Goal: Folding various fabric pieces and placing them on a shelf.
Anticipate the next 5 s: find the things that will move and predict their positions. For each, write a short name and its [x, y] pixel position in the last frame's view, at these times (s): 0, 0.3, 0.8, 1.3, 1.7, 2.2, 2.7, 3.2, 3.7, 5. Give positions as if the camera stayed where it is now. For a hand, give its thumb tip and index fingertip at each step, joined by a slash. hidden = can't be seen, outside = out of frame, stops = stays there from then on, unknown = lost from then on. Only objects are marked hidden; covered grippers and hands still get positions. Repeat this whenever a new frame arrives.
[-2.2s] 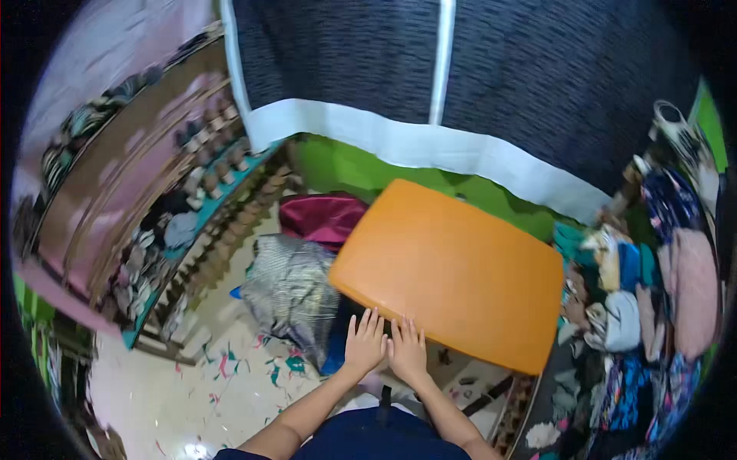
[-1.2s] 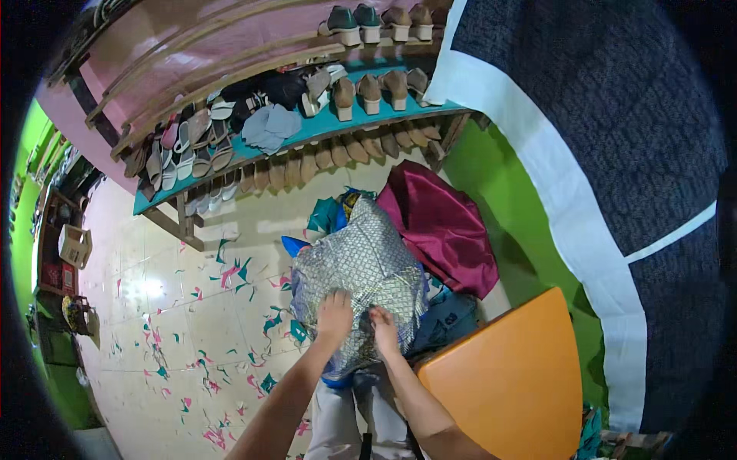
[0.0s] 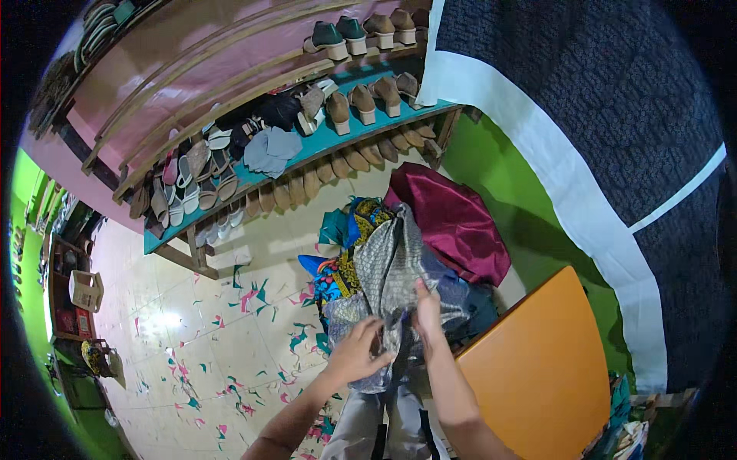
silver and blue brocade fabric: [391, 285] [401, 300] [396, 308] [391, 322] [402, 384] outside outside [444, 437] [428, 436] [503, 395]
left hand: [392, 357]/[379, 322] [390, 337]/[365, 294] [394, 384]/[397, 377] [341, 358]/[340, 323] [382, 434]/[385, 424] outside outside outside/[439, 457] outside [566, 388]/[569, 378]
right hand: [418, 279]/[413, 276] [374, 352]/[371, 346] [437, 332]/[424, 333] [422, 413]/[419, 393] outside outside outside outside outside outside

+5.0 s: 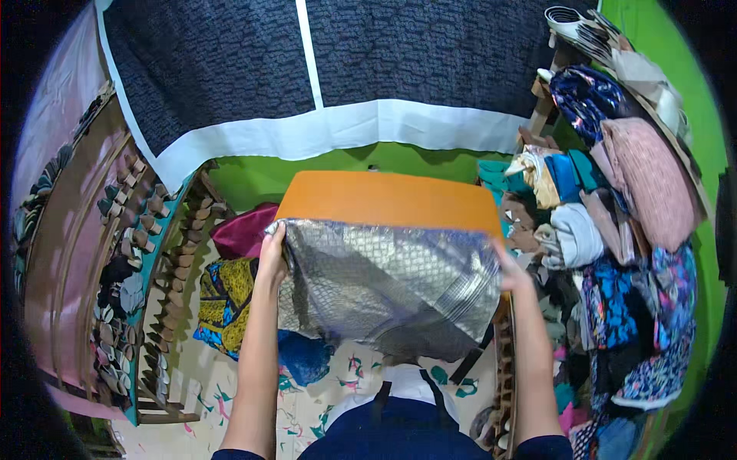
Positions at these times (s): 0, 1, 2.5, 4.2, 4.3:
silver and blue brocade fabric: [389, 282] [369, 301] [356, 304] [402, 227] [402, 227]
left hand: [282, 223]/[290, 218] [241, 270]/[253, 268] [215, 237]/[218, 226] [305, 177]/[303, 173] [301, 180]/[299, 175]
right hand: [494, 238]/[475, 242] [474, 274]/[454, 270] [527, 219]/[521, 212] [484, 171]/[478, 166] [484, 170]/[477, 165]

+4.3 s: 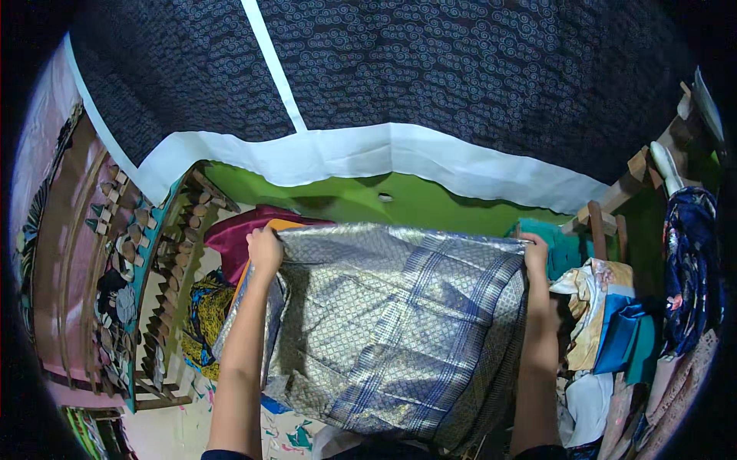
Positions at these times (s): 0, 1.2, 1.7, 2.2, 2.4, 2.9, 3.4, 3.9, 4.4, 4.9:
silver and blue brocade fabric: [391, 328] [353, 389] [357, 385] [371, 380] [369, 381] [373, 342] [359, 339] [353, 344] [356, 347] [368, 347]
left hand: [273, 237]/[272, 228] [246, 376]/[246, 371] [337, 397]/[336, 380] [320, 340]/[313, 319] [307, 328]/[296, 321] [328, 263]/[314, 250] [284, 338]/[271, 320] [331, 399]/[332, 380] [295, 397]/[262, 379] [322, 407]/[323, 399]
right hand: [529, 246]/[523, 235] [494, 426]/[495, 416] [411, 400]/[421, 387] [465, 353]/[473, 337] [481, 340]/[488, 329] [472, 263]/[484, 252] [440, 342]/[445, 325] [400, 392]/[406, 374] [456, 424]/[482, 432] [423, 423]/[416, 415]

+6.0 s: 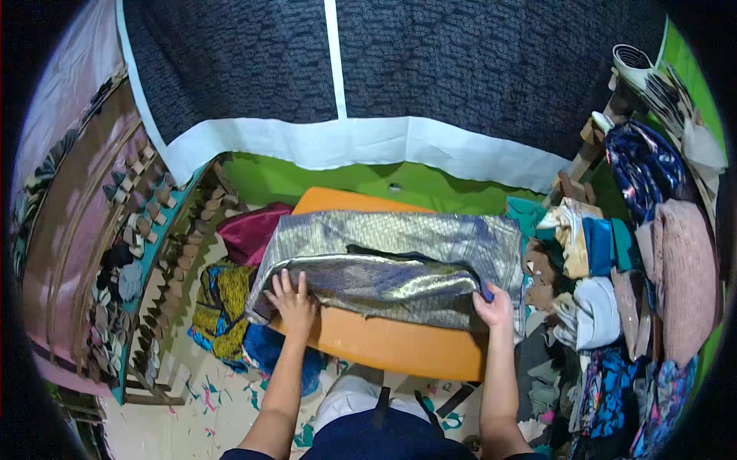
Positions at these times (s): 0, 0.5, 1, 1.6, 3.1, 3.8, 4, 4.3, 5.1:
silver and blue brocade fabric: [389, 268] [397, 260] [408, 267] [395, 268] [386, 248] [451, 268] stops
left hand: [314, 296]/[302, 272] [340, 260]/[338, 246] [355, 264]/[351, 244] [390, 309]/[386, 289] [278, 268]/[261, 234] [400, 316]/[416, 295] [386, 314]/[399, 296] [386, 321]/[399, 301] [415, 255]/[418, 235]
right hand: [489, 282]/[482, 280] [485, 261]/[477, 259] [474, 277]/[480, 266] [413, 306]/[420, 287] [340, 261]/[345, 240] [485, 309]/[479, 310] [492, 307]/[496, 309] [490, 323]/[509, 320] [421, 255]/[427, 238]

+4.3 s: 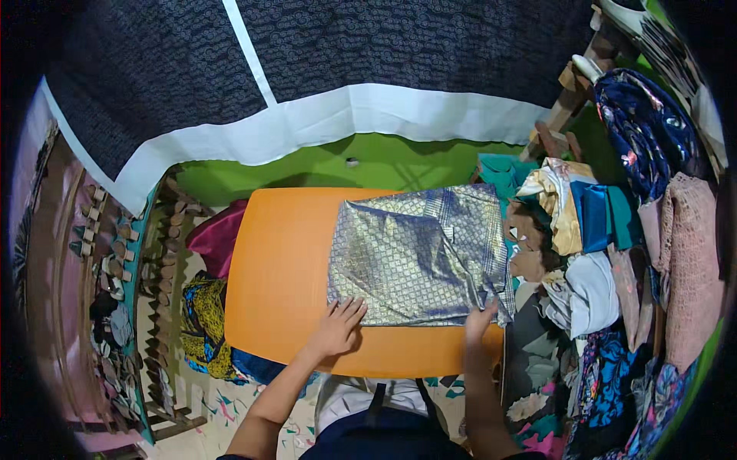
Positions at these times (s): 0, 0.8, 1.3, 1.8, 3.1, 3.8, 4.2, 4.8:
silver and blue brocade fabric: [420, 258] [415, 255] [413, 257] [417, 259] [327, 259] [383, 246] stops
left hand: [356, 328]/[364, 305] [374, 247]/[374, 224] [385, 294]/[382, 264] [349, 280]/[327, 261] [244, 278]/[245, 264] [374, 262]/[364, 239] [402, 280]/[393, 258] [409, 328]/[412, 296]
right hand: [471, 305]/[492, 297] [381, 246]/[385, 225] [443, 293]/[450, 276] [429, 295]/[437, 277] [313, 320]/[303, 285] [444, 242]/[440, 238] [418, 249]/[423, 224] [438, 248]/[441, 229]

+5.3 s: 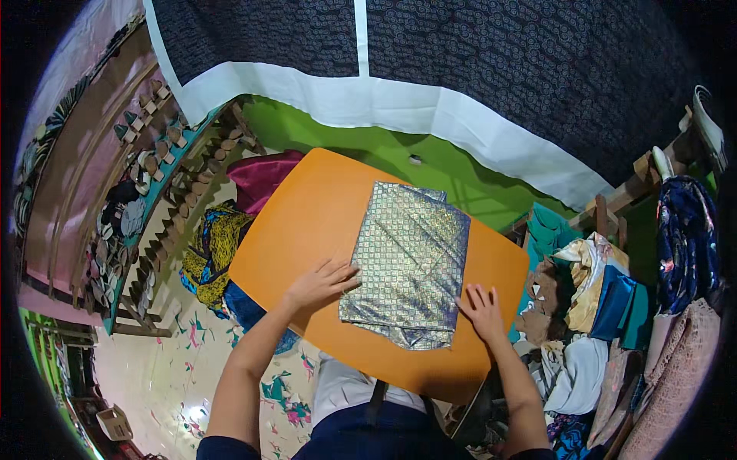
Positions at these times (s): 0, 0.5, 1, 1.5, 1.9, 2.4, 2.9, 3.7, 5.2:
silver and blue brocade fabric: [409, 264] [399, 284] [395, 293] [398, 289] [397, 295] [414, 272] [430, 290] [409, 284] [407, 285]
left hand: [338, 293]/[359, 280] [334, 310]/[358, 296] [335, 333]/[360, 329] [342, 335]/[364, 331] [354, 280]/[354, 285] [357, 310]/[361, 280] [379, 311]/[379, 309] [360, 293]/[349, 285] [390, 279]/[380, 256]
right hand: [474, 308]/[462, 296] [441, 320]/[433, 317] [450, 353]/[423, 347] [429, 356]/[413, 348] [458, 290]/[442, 295] [464, 281]/[450, 285] [487, 269]/[474, 272] [460, 276]/[464, 268] [429, 269]/[430, 251]

